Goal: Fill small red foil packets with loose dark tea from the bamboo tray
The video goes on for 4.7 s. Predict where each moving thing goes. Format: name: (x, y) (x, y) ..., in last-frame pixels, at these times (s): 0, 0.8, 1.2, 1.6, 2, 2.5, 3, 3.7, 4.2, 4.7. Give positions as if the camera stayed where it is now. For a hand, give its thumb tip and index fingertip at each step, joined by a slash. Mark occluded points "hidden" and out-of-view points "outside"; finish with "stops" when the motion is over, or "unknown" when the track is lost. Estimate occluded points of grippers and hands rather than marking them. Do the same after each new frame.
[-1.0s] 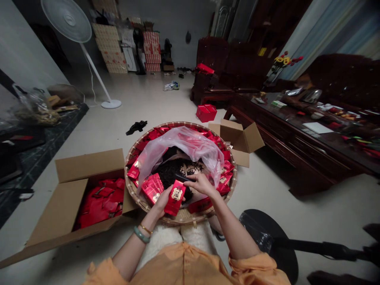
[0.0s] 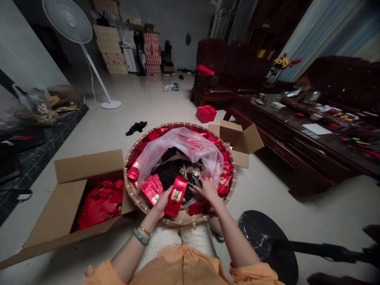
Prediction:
red foil packet: (176, 197) (180, 203) (239, 150) (232, 150) (225, 150) stops
red foil packet: hidden hidden hidden hidden (158, 197) (162, 197) (171, 188) (172, 191) (174, 196) (174, 188)
left hand: (174, 186)/(182, 193) (181, 190)/(186, 195) (155, 182)/(157, 178) (155, 193)/(152, 181) (155, 197)/(151, 185) (158, 198)/(161, 195) (166, 189)/(169, 189) (167, 190)/(169, 191) (172, 192)/(175, 195) (168, 189)/(169, 187)
right hand: (194, 185)/(198, 182) (190, 184)/(192, 189) (237, 160)/(238, 160) unknown

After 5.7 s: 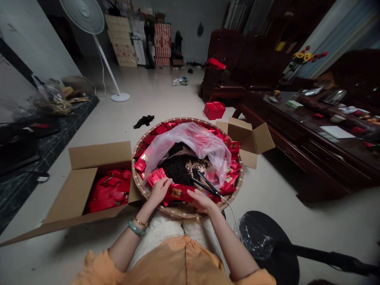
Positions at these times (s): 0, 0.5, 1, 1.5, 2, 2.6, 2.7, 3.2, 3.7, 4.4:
red foil packet: (180, 192) (183, 192) (185, 192) (186, 192) (173, 184) (173, 186) (173, 186) (173, 184) (178, 178) (188, 179)
black corded heat sealer: (207, 184) (207, 184) (207, 184) (207, 184) (211, 178) stops
handful of dark tea leaves: hidden hidden hidden hidden hidden hidden hidden (192, 179) (194, 167) (196, 163)
left hand: (171, 179)/(172, 185) (178, 198)/(185, 184) (181, 199)/(185, 182) (180, 198)/(184, 185) (173, 189)/(173, 178) (176, 190)/(174, 175) (175, 189)/(174, 175) (168, 181)/(170, 177) (174, 176)/(178, 174) (188, 177)/(191, 177)

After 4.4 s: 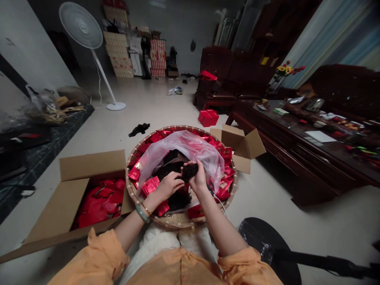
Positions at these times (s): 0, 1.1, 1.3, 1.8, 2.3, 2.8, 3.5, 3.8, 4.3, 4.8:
red foil packet: (183, 187) (186, 184) (186, 185) (184, 188) (182, 192) (182, 190) (174, 187) (173, 188) (171, 186) (174, 187)
left hand: (183, 184)/(185, 185) (186, 186)/(187, 185) (185, 186)/(187, 184) (181, 186)/(183, 185) (182, 191)/(181, 193) (178, 188)/(182, 189) (177, 189)/(179, 182) (178, 190)/(176, 186) (175, 188)/(172, 182) (177, 192)/(176, 182)
right hand: (197, 161)/(192, 164) (196, 164)/(189, 166) (195, 164)/(189, 167) (189, 177)/(185, 178) (183, 193)/(184, 191) (184, 189)/(183, 189) (180, 191)/(176, 188) (178, 194)/(177, 194) (188, 178)/(187, 178) (176, 194)/(176, 189)

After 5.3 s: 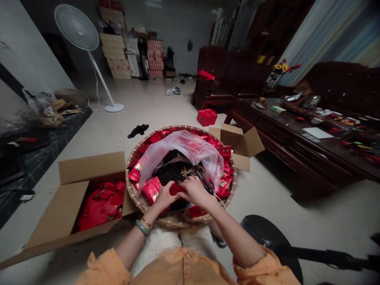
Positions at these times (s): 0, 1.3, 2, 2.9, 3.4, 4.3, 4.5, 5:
red foil packet: (176, 190) (174, 208) (178, 201) (178, 201) (176, 196) (175, 202) stops
black corded heat sealer: (205, 184) (205, 184) (205, 184) (205, 184) (200, 177) (189, 186) stops
left hand: (180, 195)/(177, 188) (178, 189)/(179, 193) (184, 201)/(178, 199) (189, 201)/(184, 198) (185, 193)/(180, 192) (186, 197)/(183, 194) stops
right hand: (177, 194)/(180, 189) (179, 187)/(180, 189) (178, 177)/(184, 183) (174, 181)/(181, 185) (199, 184)/(203, 174) (186, 186)/(186, 187) stops

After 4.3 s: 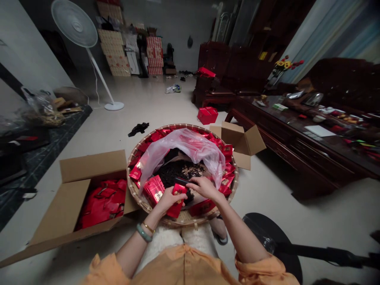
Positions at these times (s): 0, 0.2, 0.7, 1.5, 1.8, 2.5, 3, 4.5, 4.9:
red foil packet: (176, 200) (177, 201) (176, 201) (175, 199) (176, 202) (175, 202) (174, 196) (229, 146) (226, 151)
black corded heat sealer: (191, 184) (191, 185) (191, 184) (196, 180) (190, 185) (190, 185) (202, 177) (202, 183) (202, 183)
left hand: (188, 195)/(184, 193) (188, 195)/(184, 193) (187, 196)/(183, 193) (174, 182)/(182, 196) (175, 183)/(184, 195) (175, 183)/(184, 195) (173, 182)/(181, 192) (159, 186)/(159, 182) (158, 197)/(155, 184)
right hand: (187, 185)/(187, 186) (187, 185)/(188, 186) (187, 185)/(189, 187) (190, 179)/(190, 183) (185, 184)/(188, 188) (185, 185)/(188, 188) (198, 177)/(204, 178) (232, 155)/(233, 158) (220, 155)/(219, 154)

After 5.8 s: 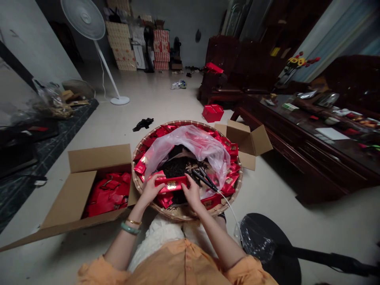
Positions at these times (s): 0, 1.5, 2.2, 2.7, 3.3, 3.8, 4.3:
red foil packet: (172, 184) (170, 176) (180, 194) (177, 194) (181, 185) (180, 189) (182, 185)
left hand: (164, 183)/(164, 178) (164, 177)/(166, 175) (179, 188)/(179, 183) (177, 187)/(179, 184) (174, 183)/(175, 181) (171, 178)/(176, 181) (177, 187)/(175, 173)
right hand: (184, 184)/(184, 174) (179, 190)/(180, 181) (187, 182)/(185, 174) (188, 184)/(185, 185) (187, 184)/(186, 186) (187, 190)/(180, 187) (192, 180)/(183, 185)

